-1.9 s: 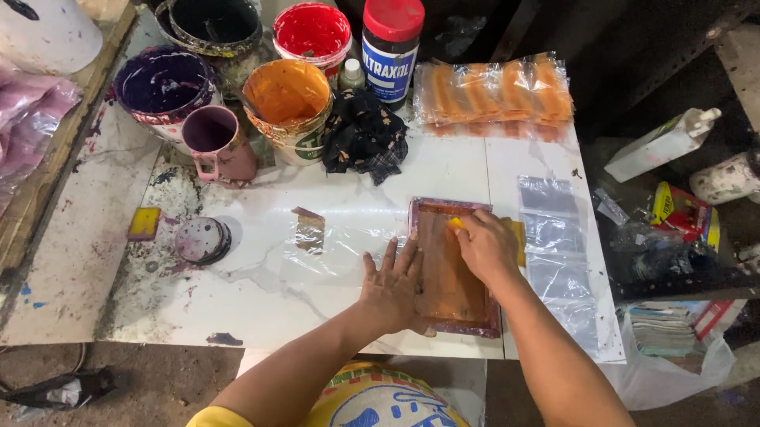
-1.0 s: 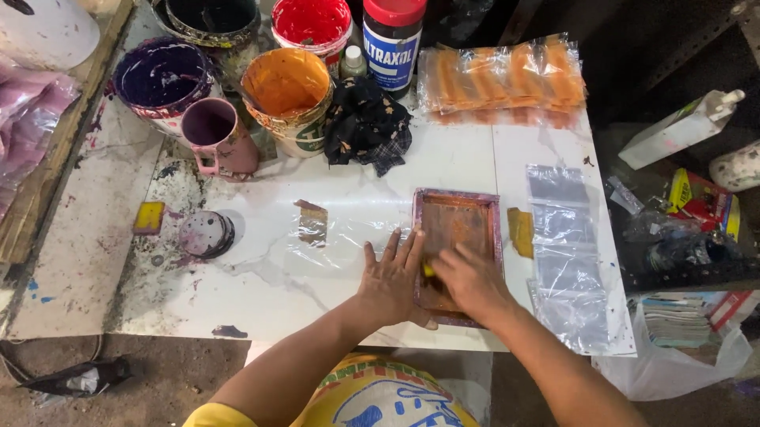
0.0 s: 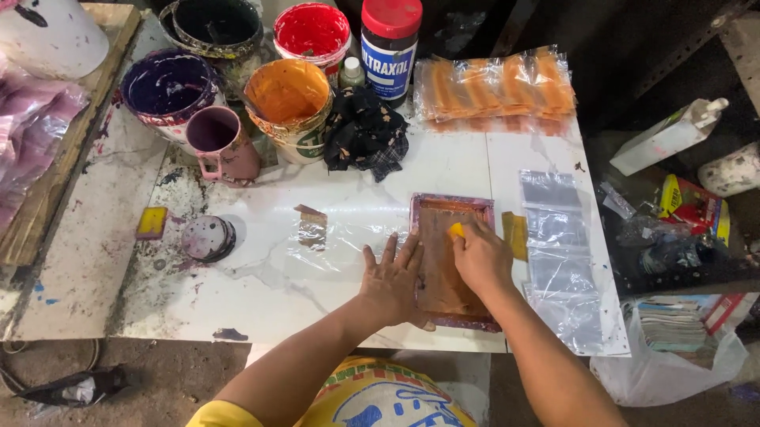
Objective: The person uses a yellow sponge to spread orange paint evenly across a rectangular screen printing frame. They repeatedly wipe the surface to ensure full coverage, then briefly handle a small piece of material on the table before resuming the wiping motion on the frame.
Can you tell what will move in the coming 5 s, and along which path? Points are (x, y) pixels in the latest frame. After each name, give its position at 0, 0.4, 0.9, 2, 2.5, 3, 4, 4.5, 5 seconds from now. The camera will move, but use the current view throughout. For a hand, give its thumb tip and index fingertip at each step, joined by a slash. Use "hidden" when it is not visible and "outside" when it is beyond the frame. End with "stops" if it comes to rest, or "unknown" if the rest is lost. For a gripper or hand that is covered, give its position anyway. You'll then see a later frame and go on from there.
yellow sponge squeegee: (457, 231) (460, 211) (450, 249) (461, 224) (452, 211) (452, 277) (455, 220) (457, 209) (462, 263)
right hand: (458, 239)/(460, 223) (464, 220)/(462, 215) (460, 255)/(450, 250) (461, 232)/(469, 240) (460, 217)/(458, 217) (462, 284)/(456, 282) (455, 227)/(460, 226) (467, 217)/(464, 213) (469, 273)/(471, 273)

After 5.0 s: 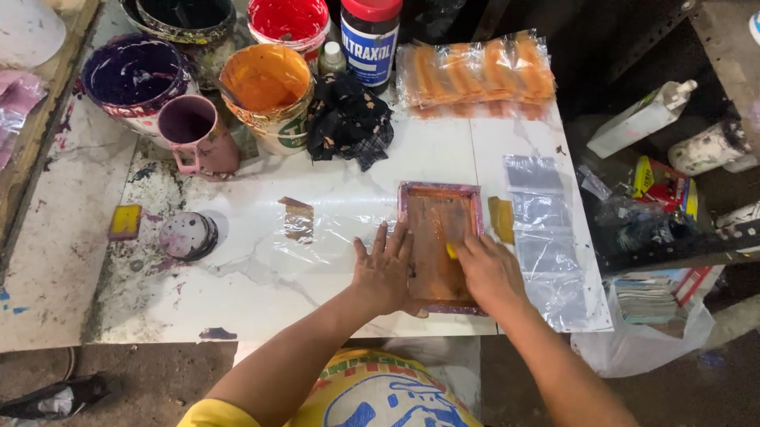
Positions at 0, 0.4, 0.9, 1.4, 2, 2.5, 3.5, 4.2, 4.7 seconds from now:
yellow sponge squeegee: (452, 250) (449, 288) (447, 218) (440, 201) (442, 264) (447, 244) (450, 200) (429, 293) (456, 220)
right hand: (460, 259)/(461, 259) (461, 299)/(454, 292) (449, 227)/(452, 218) (448, 208)/(446, 206) (452, 267)/(447, 267) (446, 251)/(447, 247) (453, 204)/(462, 214) (439, 293)/(442, 296) (459, 226)/(465, 225)

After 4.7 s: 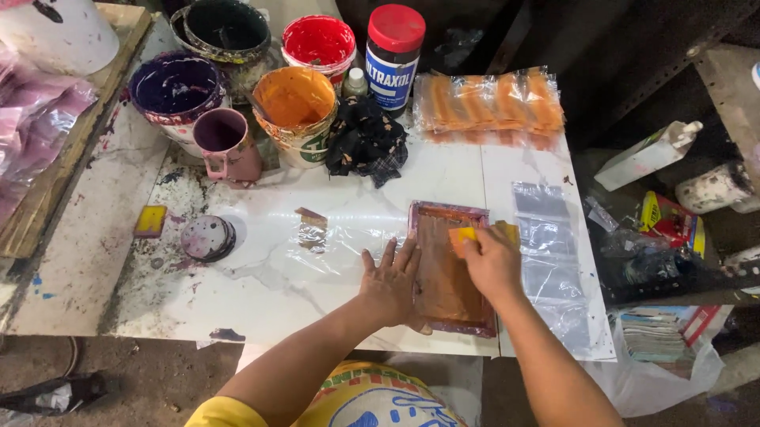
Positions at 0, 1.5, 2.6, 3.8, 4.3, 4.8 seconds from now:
yellow sponge squeegee: (463, 240) (449, 309) (462, 240) (459, 266) (453, 233) (444, 215)
right hand: (466, 245)/(472, 245) (455, 316)/(457, 317) (461, 246)/(467, 246) (458, 264)/(463, 262) (457, 239)/(463, 243) (451, 218)/(448, 218)

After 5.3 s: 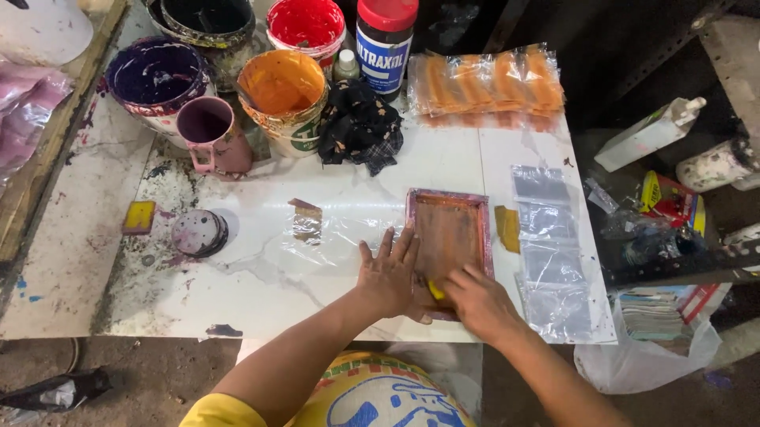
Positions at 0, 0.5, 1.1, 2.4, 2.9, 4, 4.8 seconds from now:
yellow sponge squeegee: (437, 289) (464, 247) (457, 213) (448, 293) (449, 226) (449, 298) (447, 216)
right hand: (446, 295)/(444, 295) (468, 247)/(470, 243) (461, 216)/(463, 216) (456, 304)/(453, 295) (455, 232)/(457, 224) (466, 307)/(451, 295) (452, 222)/(455, 220)

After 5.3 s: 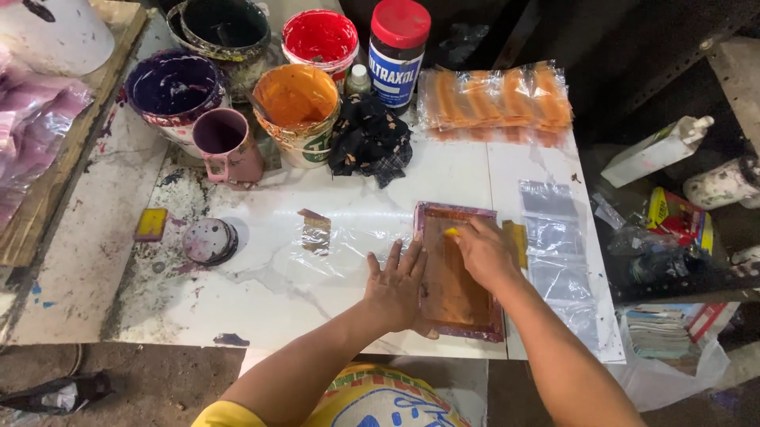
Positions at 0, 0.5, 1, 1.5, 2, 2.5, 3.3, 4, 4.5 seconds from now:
yellow sponge squeegee: (452, 232) (433, 247) (454, 279) (454, 232) (445, 307) (462, 234) (469, 218) (461, 309) (456, 245)
right hand: (458, 238)/(462, 238) (437, 248)/(435, 248) (462, 285)/(459, 289) (460, 237)/(456, 233) (453, 311)/(454, 313) (464, 239)/(467, 237) (475, 227)/(477, 226) (485, 325)/(468, 312) (456, 254)/(460, 247)

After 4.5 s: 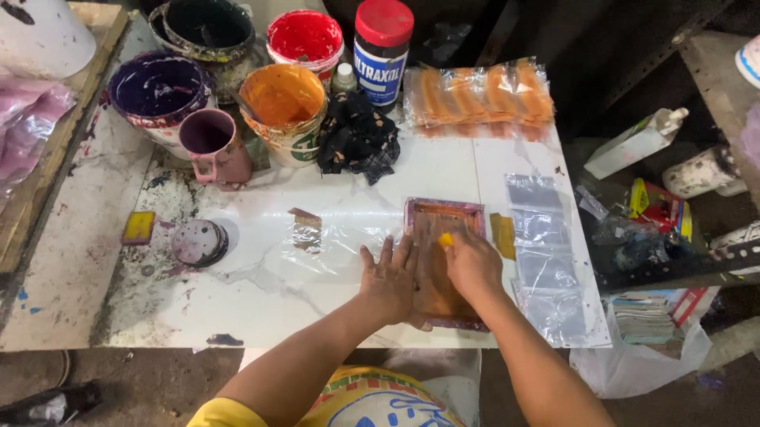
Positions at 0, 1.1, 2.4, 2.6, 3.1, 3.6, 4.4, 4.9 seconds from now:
yellow sponge squeegee: (446, 240) (444, 275) (454, 227) (452, 224) (427, 250) (442, 283) (447, 306) (457, 223)
right hand: (447, 249)/(451, 241) (455, 285)/(451, 279) (455, 235)/(462, 241) (455, 234)/(462, 234) (428, 248)/(424, 248) (451, 288)/(449, 286) (456, 311)/(457, 312) (461, 225)/(464, 227)

